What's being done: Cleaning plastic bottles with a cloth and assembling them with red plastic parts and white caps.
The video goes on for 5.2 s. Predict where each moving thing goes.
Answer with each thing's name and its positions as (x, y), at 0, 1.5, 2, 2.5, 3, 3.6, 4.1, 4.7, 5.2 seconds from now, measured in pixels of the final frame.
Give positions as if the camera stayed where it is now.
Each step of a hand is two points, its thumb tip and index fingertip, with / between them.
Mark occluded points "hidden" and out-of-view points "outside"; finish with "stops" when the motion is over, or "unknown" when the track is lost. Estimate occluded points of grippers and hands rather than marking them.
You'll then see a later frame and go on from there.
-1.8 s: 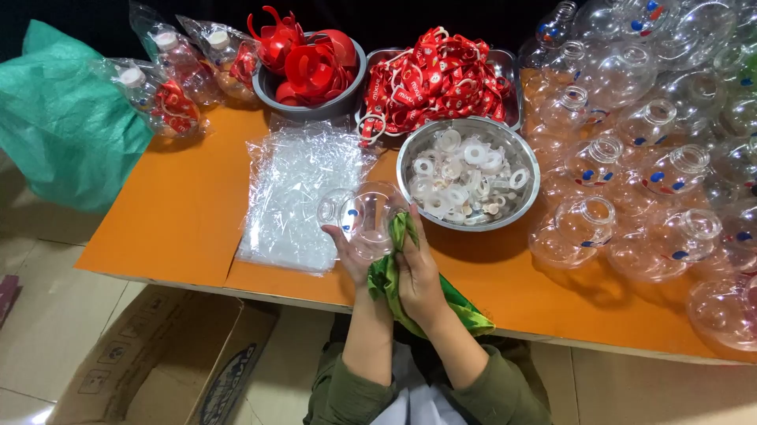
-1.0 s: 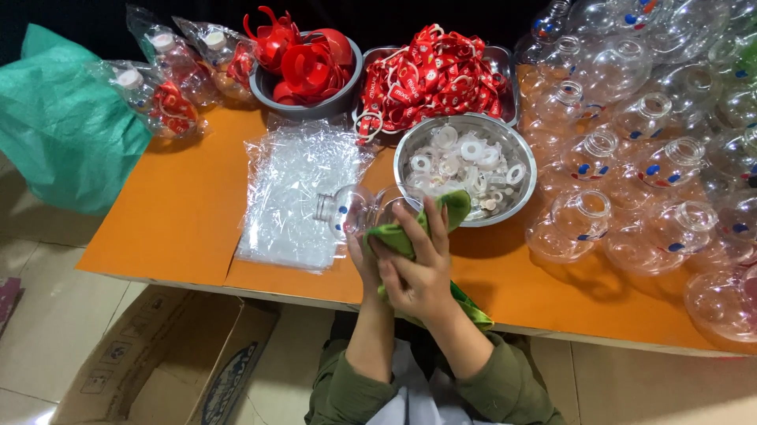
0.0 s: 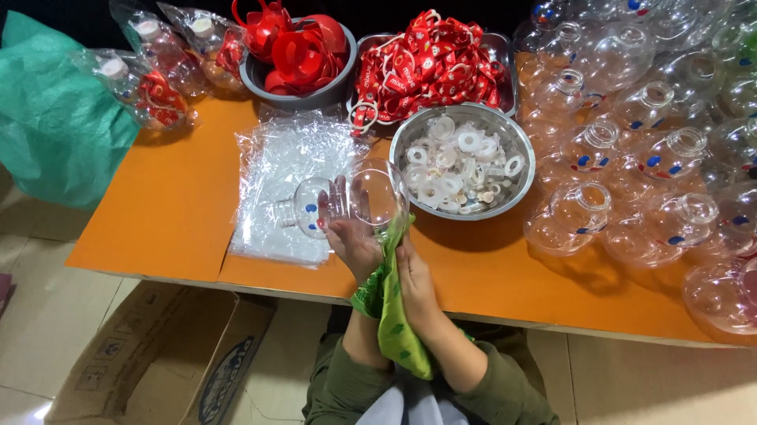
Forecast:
clear plastic bottle with printed face: (349, 203) (379, 202) (398, 220) (413, 215) (397, 203) (383, 217) (384, 233) (366, 211) (375, 206)
green patterned cloth: (395, 301) (416, 289) (450, 277) (444, 282) (424, 280) (415, 284) (424, 281) (394, 282) (406, 288)
left hand: (335, 227)/(325, 193) (368, 200)/(398, 182) (382, 231)/(384, 189) (384, 226)/(387, 191) (360, 215)/(384, 195) (382, 234)/(373, 194) (358, 244)/(366, 200) (376, 224)/(336, 195) (371, 228)/(350, 196)
right hand: (401, 247)/(390, 227) (403, 228)/(398, 206) (440, 195)/(415, 178) (476, 206)/(469, 183) (420, 242)/(419, 227) (430, 236)/(417, 229) (430, 213)/(410, 202) (388, 231)/(394, 200) (386, 227)/(399, 215)

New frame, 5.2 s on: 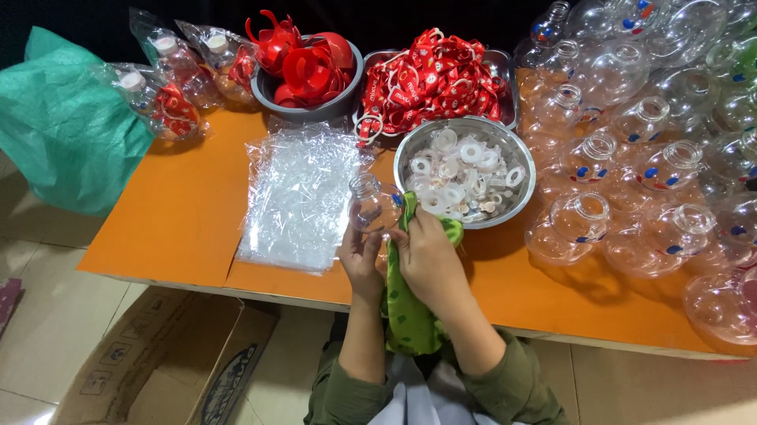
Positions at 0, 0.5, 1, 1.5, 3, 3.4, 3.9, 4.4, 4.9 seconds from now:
clear plastic bottle with printed face: (378, 215) (380, 234) (363, 214) (385, 220) (393, 244) (393, 227) (382, 225) (401, 239) (365, 224)
green patterned cloth: (408, 295) (421, 281) (401, 296) (418, 288) (429, 304) (415, 309) (409, 304) (429, 297) (440, 252)
left hand: (374, 236)/(355, 205) (347, 238)/(363, 202) (326, 229)/(351, 204) (391, 233)/(371, 199) (369, 246)/(385, 215) (368, 237)/(378, 205) (369, 239)/(382, 222) (375, 233)/(376, 216) (358, 235)/(346, 211)
right hand: (389, 235)/(402, 225) (444, 224)/(419, 229) (401, 259)/(396, 259) (423, 230)/(420, 203) (421, 218)/(415, 244) (406, 243)/(417, 234) (398, 234)/(407, 191) (426, 220)/(419, 204) (381, 265)/(381, 235)

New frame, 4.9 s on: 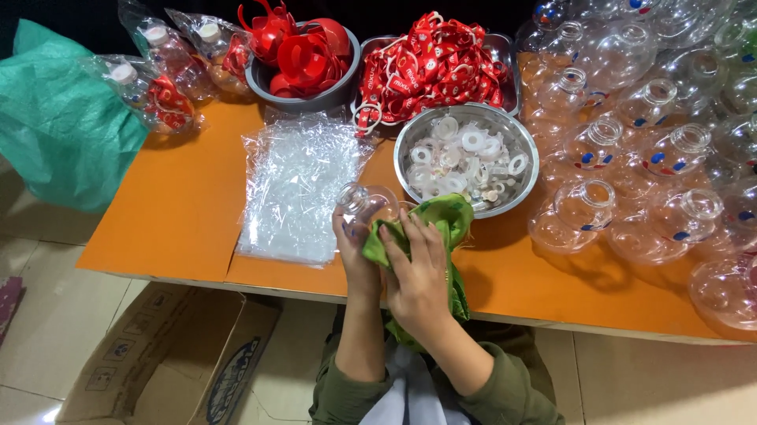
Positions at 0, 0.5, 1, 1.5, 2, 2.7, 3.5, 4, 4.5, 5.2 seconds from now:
clear plastic bottle with printed face: (367, 215) (399, 247) (401, 246) (372, 216) (407, 248) (406, 255) (389, 231) (384, 233) (386, 230) (399, 247)
green patterned cloth: (444, 242) (434, 298) (434, 300) (425, 301) (436, 295) (440, 290) (425, 300) (429, 288) (426, 287) (439, 293)
left hand: (360, 226)/(347, 201) (389, 244)/(392, 213) (380, 236)/(396, 206) (372, 221)/(372, 204) (385, 241)/(380, 209) (380, 236)/(394, 220) (363, 224)/(372, 205) (354, 229)/(366, 212) (355, 228)/(369, 211) (365, 232)/(383, 216)
right hand: (383, 257)/(383, 226) (422, 210)/(409, 191) (427, 205)/(408, 208) (392, 238)/(384, 226) (430, 209)/(404, 200) (415, 206)/(390, 204) (417, 234)/(426, 221) (430, 234)/(427, 205) (417, 227)/(431, 211) (425, 224)/(424, 242)

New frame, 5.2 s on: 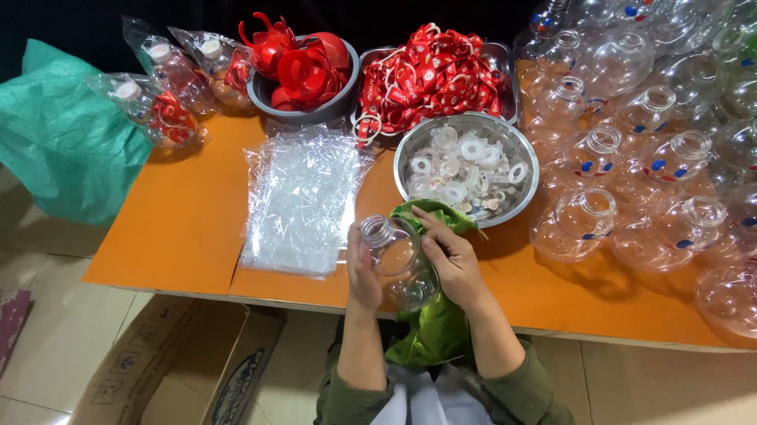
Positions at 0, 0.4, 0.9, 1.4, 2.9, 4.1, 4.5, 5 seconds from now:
clear plastic bottle with printed face: (397, 260) (372, 237) (390, 255) (367, 241) (383, 261) (369, 227) (374, 224) (462, 330)
green patterned cloth: (438, 307) (426, 304) (440, 304) (420, 314) (408, 321) (432, 300) (431, 300) (421, 305)
left hand: (363, 246)/(381, 229) (339, 238)/(355, 224) (353, 244)/(369, 229) (337, 240)/(353, 228) (327, 239)/(376, 208) (398, 229)/(339, 211) (390, 232)/(336, 214) (347, 240)/(321, 225)
right hand: (422, 237)/(422, 255) (400, 262)/(399, 261) (428, 246)/(416, 242) (400, 267)/(394, 259) (417, 239)/(403, 228) (454, 259)/(475, 247) (451, 251)/(475, 241) (453, 242)/(464, 231)

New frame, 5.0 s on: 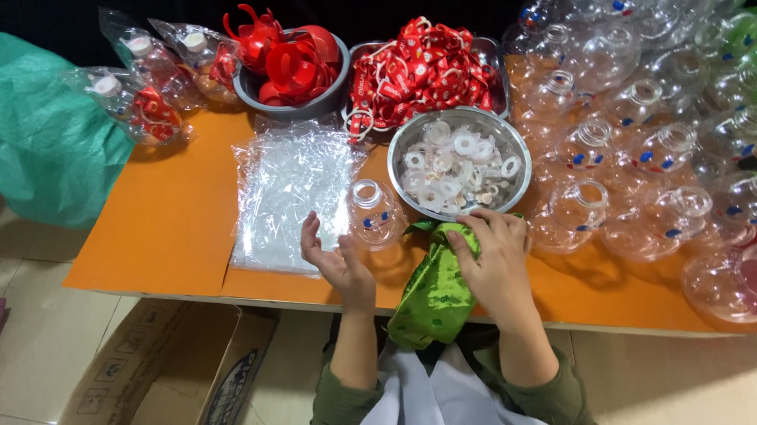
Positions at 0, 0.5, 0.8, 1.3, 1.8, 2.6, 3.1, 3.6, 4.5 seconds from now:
green patterned cloth: (435, 287) (538, 320) (538, 320) (538, 320) (538, 320) (538, 320) (538, 320) (448, 274) (472, 269)
red plastic holder with curved arms: (291, 68) (291, 68) (291, 68) (396, 155) (403, 143) (457, 232) (417, 249) (410, 242) (401, 239)
left hand: (343, 233)/(316, 219) (348, 173)/(344, 170) (384, 192)/(374, 186) (405, 206)/(386, 186) (408, 194)/(386, 164) (388, 212)/(423, 195) (376, 224)/(433, 220) (368, 221)/(421, 212) (349, 226)/(398, 208)
right hand: (449, 232)/(460, 220) (433, 169)/(434, 164) (416, 199)/(412, 195) (416, 200)/(393, 184) (438, 152)/(444, 147) (468, 177)/(459, 179) (478, 225)/(497, 186) (459, 243)/(502, 218) (462, 260)/(467, 219)

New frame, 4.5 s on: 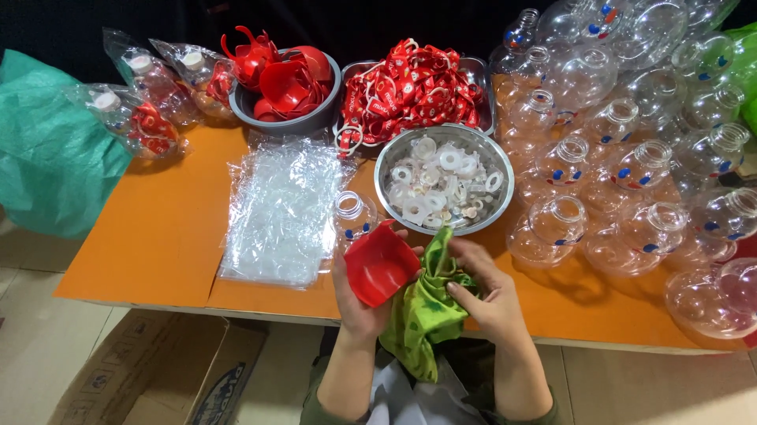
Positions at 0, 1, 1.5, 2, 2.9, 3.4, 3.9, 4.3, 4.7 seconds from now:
green patterned cloth: (428, 305) (412, 337) (382, 312) (388, 333) (400, 333) (394, 320) (389, 331) (401, 340) (401, 336)
red plastic holder with curved arms: (381, 264) (398, 259) (380, 249) (387, 262) (394, 251) (386, 241) (382, 239) (393, 250) (394, 251)
left hand: (333, 249)/(382, 232) (374, 258)/(403, 236) (352, 257)/(386, 230) (369, 263)/(386, 235) (381, 258)/(394, 230) (364, 249)/(391, 228) (362, 252)/(384, 231) (377, 256)/(391, 231) (379, 255)/(394, 231)
right hand: (444, 285)/(450, 244) (404, 275)/(412, 250) (382, 340)/(367, 275) (397, 325)/(383, 259) (396, 273)/(384, 233) (401, 300)/(367, 279) (393, 297)/(368, 263) (394, 262)/(389, 226) (394, 262)/(391, 224)

